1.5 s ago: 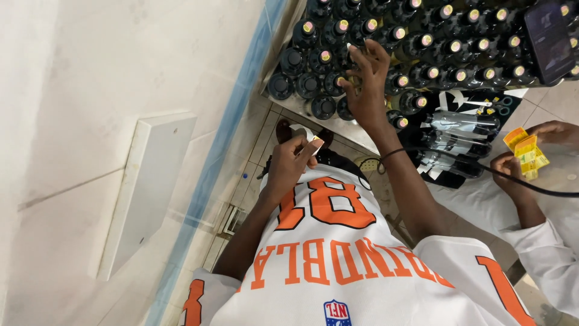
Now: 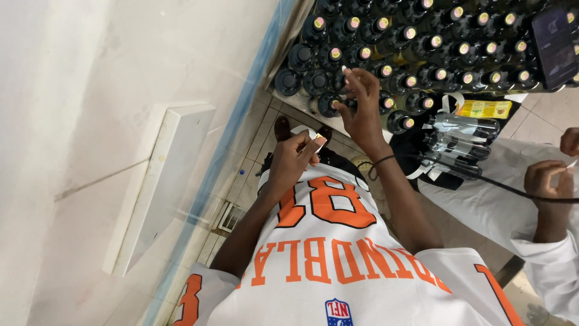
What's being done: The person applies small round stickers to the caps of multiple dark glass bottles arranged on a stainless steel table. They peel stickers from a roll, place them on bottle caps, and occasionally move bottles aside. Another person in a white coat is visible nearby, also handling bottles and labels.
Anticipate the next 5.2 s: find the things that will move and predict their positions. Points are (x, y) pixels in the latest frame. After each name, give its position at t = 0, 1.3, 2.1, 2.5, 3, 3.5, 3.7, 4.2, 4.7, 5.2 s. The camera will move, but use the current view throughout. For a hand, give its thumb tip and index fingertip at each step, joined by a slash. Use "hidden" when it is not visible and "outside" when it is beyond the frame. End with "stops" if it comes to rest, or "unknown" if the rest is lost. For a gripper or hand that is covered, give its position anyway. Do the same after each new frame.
white sticker backing strip: (318, 141) (312, 134) (307, 138) (306, 137) (307, 132) (311, 114) (334, 114) (363, 115) (367, 129) (315, 138)
small round pink and yellow sticker: hidden hidden hidden hidden hidden hidden hidden hidden (369, 128) (316, 94)
left hand: (321, 139)/(315, 159) (317, 134)/(307, 151) (312, 136)/(304, 152) (309, 135)/(304, 152) (313, 132)/(305, 151) (310, 112)/(312, 129) (338, 115)/(335, 131) (365, 122)/(368, 130) (361, 128)/(364, 132) (317, 134)/(315, 149)
right hand: (334, 99)/(345, 70) (322, 80)/(324, 54) (304, 52)/(304, 56) (305, 50)/(304, 52) (299, 48)/(299, 45) (326, 94)/(322, 85) (342, 122)/(340, 102) (374, 127)/(375, 111) (371, 130)/(373, 118) (318, 95)/(318, 89)

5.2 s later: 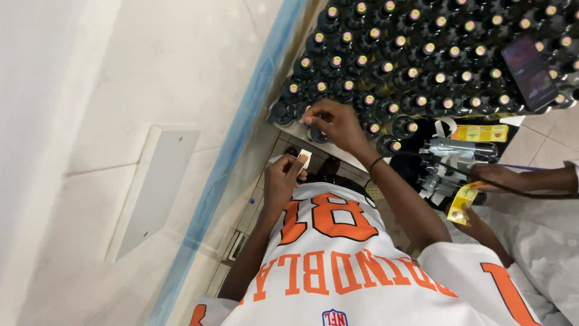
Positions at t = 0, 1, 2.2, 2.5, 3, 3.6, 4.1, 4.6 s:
white sticker backing strip: (304, 159) (288, 159) (337, 154) (340, 152) (343, 154) (353, 157) (334, 170) (344, 192)
dark smartphone: (530, 73) (530, 73) (524, 55) outside (531, 33) (533, 60) (533, 60) hidden
small round pink and yellow sticker: (303, 120) (279, 109) stops
left hand: (305, 156)/(305, 170) (289, 158)/(287, 173) (338, 152)/(334, 168) (341, 153)/(338, 168) (343, 154)/(340, 170) (355, 155)/(350, 167) (335, 169)/(330, 179) (347, 192)/(343, 196)
right hand: (304, 121)/(305, 116) (277, 110)/(275, 104) (508, 86)/(563, 36) (575, 50)/outside (508, 62)/(578, 14) (475, 93)/(482, 93) (356, 177)/(355, 168) (344, 197)/(351, 184)

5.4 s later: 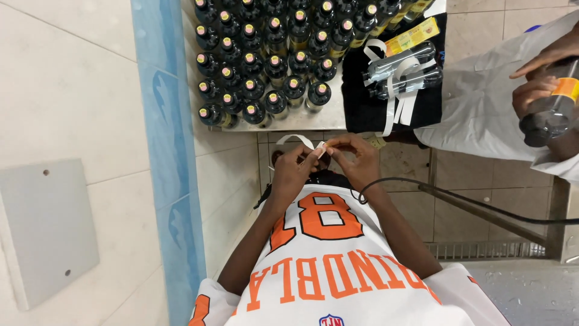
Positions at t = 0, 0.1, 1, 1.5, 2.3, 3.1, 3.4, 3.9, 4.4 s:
white sticker backing strip: (317, 149) (320, 149) (333, 148) (319, 144) (320, 140) (316, 144) (312, 144) (315, 141) (327, 147)
small round pink and yellow sticker: hidden hidden hidden hidden (324, 139) (346, 91) stops
left hand: (320, 149)/(319, 159) (324, 151)/(319, 163) (328, 148)/(334, 153) (320, 145)/(316, 159) (317, 142)/(322, 144) (319, 142)/(315, 157) (314, 142)/(312, 155) (318, 139)/(316, 152) (330, 144)/(325, 159)
right hand: (325, 148)/(328, 142) (328, 147)/(331, 144) (333, 146)/(343, 127) (327, 142)/(338, 118) (322, 142)/(343, 102) (348, 87)/(368, 59) (346, 87)/(359, 59) (346, 84)/(354, 57) (359, 69)/(384, 41)

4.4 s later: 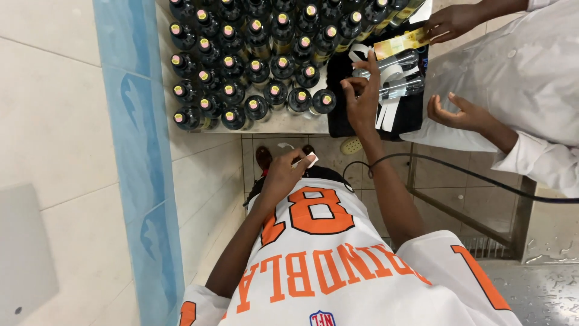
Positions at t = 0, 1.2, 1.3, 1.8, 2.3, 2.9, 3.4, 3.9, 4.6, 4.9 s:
white sticker backing strip: (310, 158) (331, 155) (335, 156) (332, 155) (331, 153) (324, 150) (315, 150) (303, 151) (305, 148) (299, 150)
clear bottle with black cap: (391, 64) (391, 64) (391, 64) (391, 64) (391, 64) (391, 64) (391, 64) (391, 65) (363, 68) (362, 74)
left hand: (313, 156)/(308, 169) (332, 153)/(327, 164) (337, 153)/(330, 164) (334, 151)/(328, 165) (331, 151)/(326, 163) (326, 148)/(320, 160) (317, 148)/(312, 160) (305, 148)/(302, 162) (307, 146)/(304, 160) (300, 148)/(297, 162)
right hand: (345, 78)/(370, 52) (385, 89)/(449, 66) (388, 86)/(450, 66) (403, 83)/(440, 65) (400, 85)/(434, 62) (397, 94)/(442, 63) (363, 108)/(362, 88) (363, 92)/(352, 53) (359, 80)/(399, 37) (361, 82)/(413, 47)

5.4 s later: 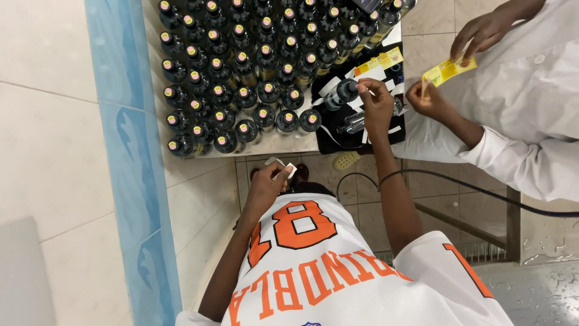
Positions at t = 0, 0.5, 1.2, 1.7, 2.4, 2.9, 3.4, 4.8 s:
white sticker backing strip: (289, 169) (288, 170) (290, 173) (292, 175) (297, 179) (327, 197) (338, 255) (380, 208)
clear bottle with black cap: (340, 94) (339, 95) (339, 93) (352, 95) (340, 83) (337, 90) stops
left hand: (290, 167)/(288, 180) (289, 169)/(287, 181) (292, 171)/(289, 184) (295, 173)/(291, 186) (299, 179)/(294, 191) (329, 192)/(318, 200) (344, 257)/(335, 252) (336, 216)/(333, 208)
right hand: (360, 84)/(360, 85) (351, 84)/(354, 85) (346, 83)/(342, 79) (350, 91)/(348, 80) (308, 109)/(308, 104) (353, 150)/(352, 143) (354, 270)/(351, 257) (434, 207)/(430, 194)

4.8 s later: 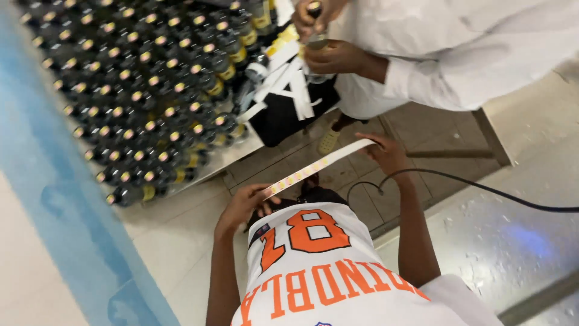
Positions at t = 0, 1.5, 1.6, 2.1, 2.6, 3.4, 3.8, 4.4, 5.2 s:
white sticker backing strip: (317, 167) (536, 104) (559, 91) outside outside outside outside outside outside
left hand: (271, 191)/(275, 186) (514, 118)/(509, 120) (551, 100)/(548, 102) outside outside outside outside outside outside
right hand: (371, 144)/(361, 134) (536, 116)/(533, 104) (546, 114)/(548, 94) outside outside outside outside outside outside

